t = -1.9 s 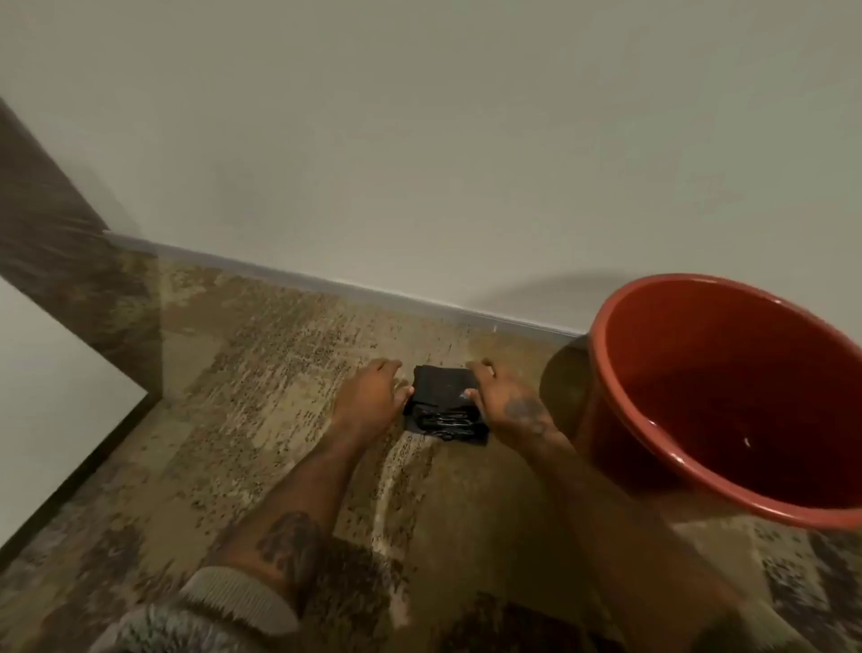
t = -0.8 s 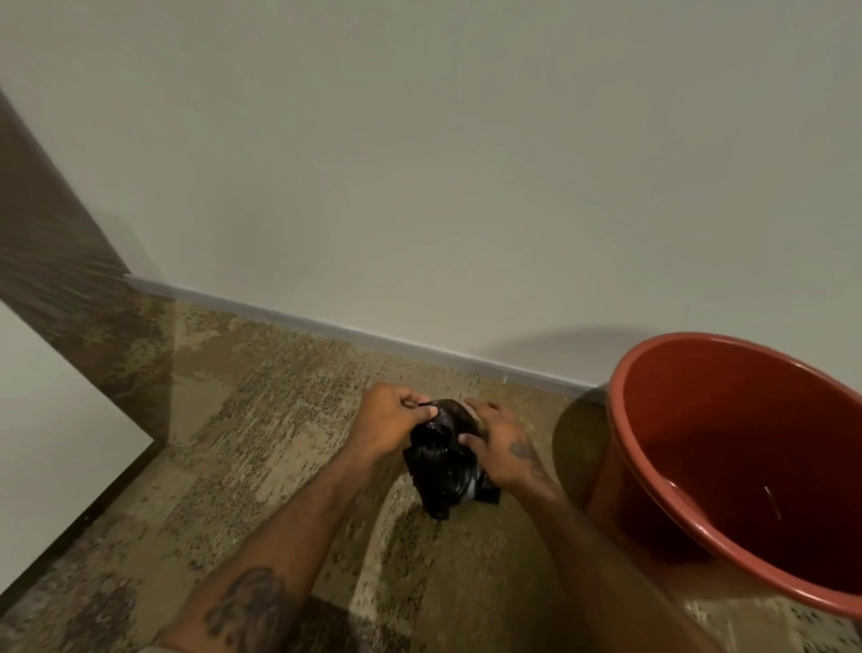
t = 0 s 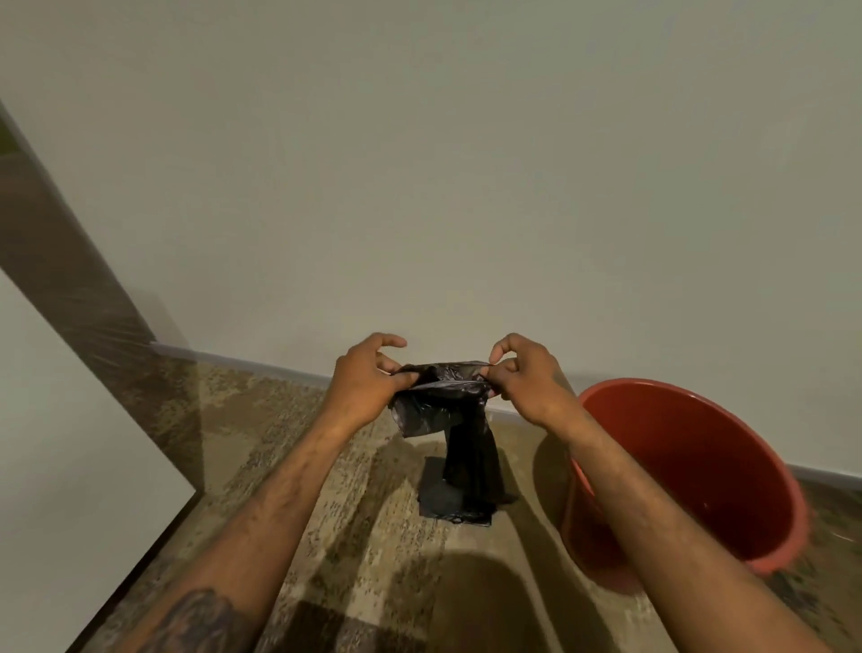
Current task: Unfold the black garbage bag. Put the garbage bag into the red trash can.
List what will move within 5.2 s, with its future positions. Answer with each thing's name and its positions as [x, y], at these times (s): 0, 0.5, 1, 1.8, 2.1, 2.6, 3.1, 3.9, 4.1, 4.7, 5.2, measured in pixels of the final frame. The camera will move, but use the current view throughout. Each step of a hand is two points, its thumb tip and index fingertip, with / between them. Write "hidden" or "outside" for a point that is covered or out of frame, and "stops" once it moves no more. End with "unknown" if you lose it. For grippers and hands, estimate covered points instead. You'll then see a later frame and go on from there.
black garbage bag: [455, 417] [479, 447] [465, 423] [417, 415] [462, 450] [433, 318] [431, 409] [506, 365] [605, 328] [766, 392] [717, 457]
left hand: [416, 376]/[408, 349] [484, 369]/[477, 374] [438, 328]/[445, 352] [354, 396]/[352, 368] [462, 406]/[453, 413] [272, 228]/[283, 258] [316, 425]/[324, 421] [355, 281]/[356, 295] [412, 237]/[433, 241] [585, 282]/[608, 317] [568, 369]/[575, 383]
right hand: [485, 368]/[489, 368] [507, 351]/[472, 358] [511, 383]/[499, 361] [510, 353]/[497, 338] [484, 351]/[473, 309] [606, 266]/[599, 269] [549, 432]/[549, 441] [731, 245]/[725, 259] outside outside outside

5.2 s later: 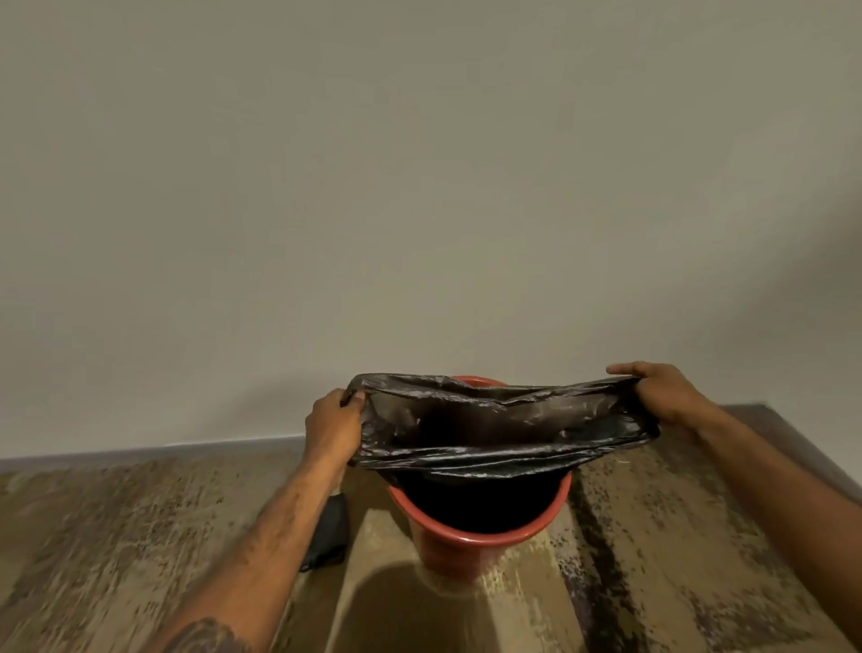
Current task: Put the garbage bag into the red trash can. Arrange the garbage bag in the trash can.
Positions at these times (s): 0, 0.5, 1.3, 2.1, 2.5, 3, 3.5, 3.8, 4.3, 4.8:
black garbage bag: [492, 442] [487, 448] [467, 431] [476, 450] [477, 462] [475, 469] [470, 471] [468, 467] [466, 472] [469, 479]
left hand: [358, 391]/[367, 404] [393, 413]/[393, 417] [407, 363]/[404, 379] [390, 460]/[387, 465] [363, 479]/[366, 474] [399, 498]/[409, 502] [385, 514]/[399, 511] [360, 493]/[380, 500] [449, 495]/[448, 441] [441, 476]/[435, 436]
right hand: [643, 395]/[610, 380] [575, 398]/[564, 393] [523, 360]/[531, 377] [576, 447]/[567, 446] [593, 478]/[578, 462] [565, 493]/[555, 491] [569, 484]/[545, 488] [589, 474]/[576, 486] [503, 512]/[464, 480] [516, 492]/[493, 465]

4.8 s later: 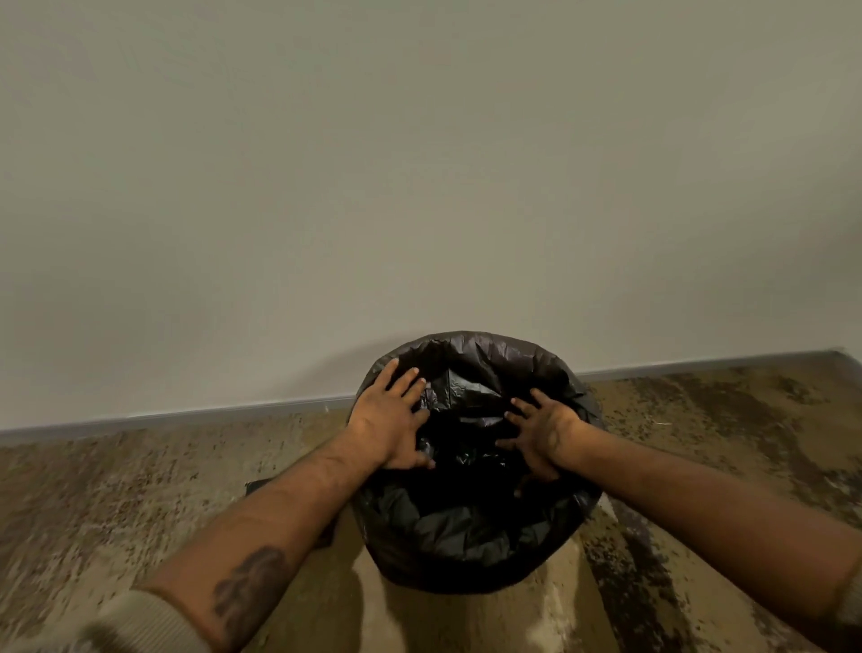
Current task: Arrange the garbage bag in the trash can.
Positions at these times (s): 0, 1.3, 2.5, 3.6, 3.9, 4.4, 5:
left hand: [434, 457]/[429, 404] [431, 516]/[417, 450] [444, 346]/[422, 337] [377, 432]/[341, 408] [459, 598]/[439, 512] [463, 583]/[421, 536] [375, 390]/[377, 401]
right hand: [532, 472]/[503, 438] [544, 489]/[541, 468] [468, 341]/[482, 335] [562, 399]/[573, 379] [478, 592]/[488, 522] [480, 587]/[513, 553] [567, 391]/[575, 401]

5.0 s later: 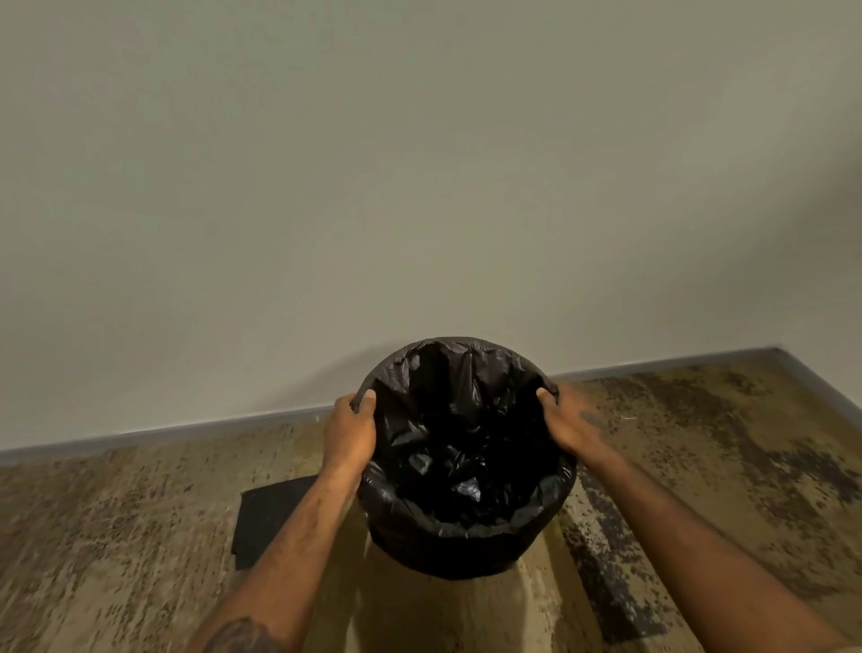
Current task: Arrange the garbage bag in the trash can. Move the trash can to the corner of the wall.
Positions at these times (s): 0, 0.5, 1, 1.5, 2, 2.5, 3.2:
black garbage bag: [463, 451] [469, 431] [622, 194] outside outside outside [841, 395]
red plastic trash can: [463, 460] [470, 438] [623, 208] outside outside outside [826, 410]
left hand: [369, 391]/[370, 403] [356, 376]/[380, 387] [368, 44]/[433, 118] outside outside [784, 321]/[779, 324] [736, 355]/[731, 357]
right hand: [540, 387]/[548, 396] [558, 363]/[546, 383] outside/[781, 151] unknown

